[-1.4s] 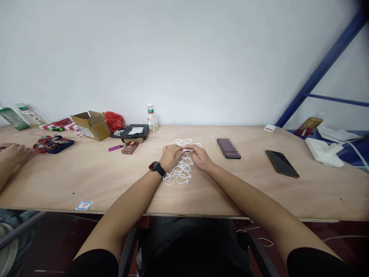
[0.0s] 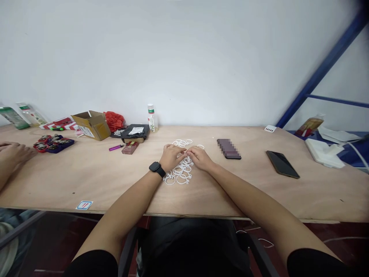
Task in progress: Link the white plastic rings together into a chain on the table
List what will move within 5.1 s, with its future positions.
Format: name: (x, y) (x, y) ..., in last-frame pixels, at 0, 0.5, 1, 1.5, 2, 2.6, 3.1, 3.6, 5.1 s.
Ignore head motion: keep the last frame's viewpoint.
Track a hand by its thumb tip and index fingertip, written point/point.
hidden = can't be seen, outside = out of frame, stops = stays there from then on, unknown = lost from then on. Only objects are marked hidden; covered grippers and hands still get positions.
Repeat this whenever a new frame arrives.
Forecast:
left hand: (187, 155)/(187, 151) (188, 155)/(188, 150) (187, 154)/(190, 152) (187, 155)/(190, 153) (188, 155)/(190, 153) (186, 156)/(185, 157) (184, 154)/(188, 148) (183, 152)/(186, 146) (175, 150)/(180, 151)
right hand: (187, 152)/(186, 155) (188, 154)/(184, 153) (188, 153)/(185, 154) (189, 154)/(186, 155) (192, 154)/(186, 151) (200, 152)/(194, 149) (192, 151)/(189, 152) (190, 151)/(186, 144) (197, 151)/(193, 153)

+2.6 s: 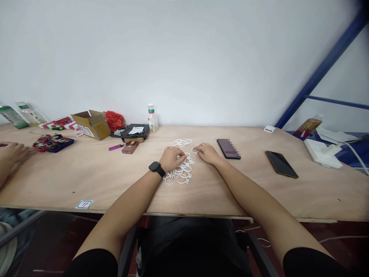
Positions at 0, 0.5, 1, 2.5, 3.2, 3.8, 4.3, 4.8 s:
left hand: (186, 156)/(185, 157) (184, 153)/(188, 148) (183, 152)/(186, 146) (175, 149)/(180, 151) (176, 152)/(182, 151) (180, 155)/(184, 156) stops
right hand: (200, 152)/(194, 149) (192, 151)/(189, 152) (190, 151)/(186, 144) (197, 151)/(193, 153) (194, 152)/(191, 156) (196, 145)/(189, 140) (182, 145)/(179, 146) (200, 156)/(197, 155)

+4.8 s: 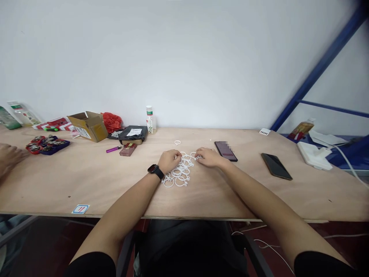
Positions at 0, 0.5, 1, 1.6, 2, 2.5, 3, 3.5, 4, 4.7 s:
white plastic ring: (178, 142) (178, 142) (179, 143) (184, 154) (187, 156) (186, 157) hidden hidden hidden hidden
white plastic ring: hidden hidden hidden hidden hidden hidden (195, 157) (195, 157) (184, 158) (184, 159)
left hand: (179, 157)/(182, 158) (179, 156)/(182, 157) (179, 156)/(182, 158) (184, 155)/(186, 151) (186, 157)/(189, 153) (186, 158)/(187, 157) (178, 157)/(182, 159) (177, 156)/(181, 155) (185, 160)/(188, 156) (182, 161)/(184, 160)
right hand: (199, 158)/(196, 157) (185, 145)/(178, 142) (184, 147)/(178, 141) (188, 154)/(185, 154) (188, 155)/(188, 154) (188, 156)/(186, 155) (200, 151)/(197, 150) (196, 160)/(194, 159) (188, 158)/(187, 159) (186, 161)/(185, 163)

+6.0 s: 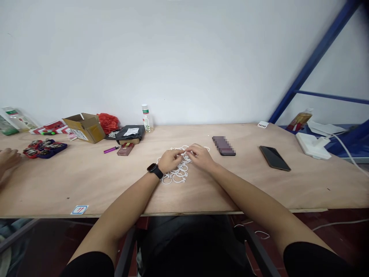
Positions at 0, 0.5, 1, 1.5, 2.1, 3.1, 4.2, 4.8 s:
white plastic ring: hidden hidden hidden (199, 157) (194, 158) (181, 157) (182, 155) hidden
right hand: (187, 152)/(184, 153) (186, 153)/(183, 153) (184, 156)/(181, 157) (200, 148)/(193, 145) (200, 158)/(197, 158) (184, 159)/(182, 159) (187, 156)/(183, 153) (195, 152)/(195, 154)

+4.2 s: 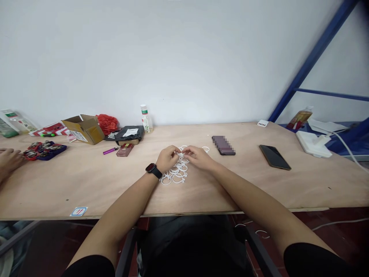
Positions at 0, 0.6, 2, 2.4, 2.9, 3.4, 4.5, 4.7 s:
white plastic ring: hidden (192, 152) (183, 155) (183, 155) (182, 156) (181, 156) hidden hidden
white plastic ring: (205, 149) (205, 149) (205, 149) (205, 149) (205, 149) (205, 149) (194, 149) (186, 154)
left hand: (175, 154)/(180, 153) (177, 154)/(182, 152) (180, 157)/(185, 155) (182, 158)/(184, 155) (180, 158)/(184, 155) (179, 157)/(184, 155) (180, 155)/(183, 151) (183, 156)/(185, 152)
right hand: (186, 155)/(182, 152) (195, 151)/(194, 153) (185, 155)/(185, 157) (185, 155)/(185, 157) (184, 157)/(184, 158) (184, 157)/(184, 158) (195, 150)/(194, 151) (187, 153)/(187, 155)

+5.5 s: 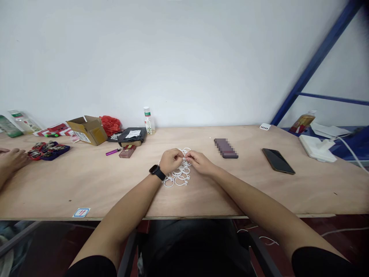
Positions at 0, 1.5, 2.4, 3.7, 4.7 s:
left hand: (180, 157)/(184, 159) (187, 164)/(187, 158) stops
right hand: (186, 158)/(185, 160) (186, 166)/(184, 157) (191, 152)/(191, 157) (189, 155)/(187, 154) (197, 157)/(192, 155)

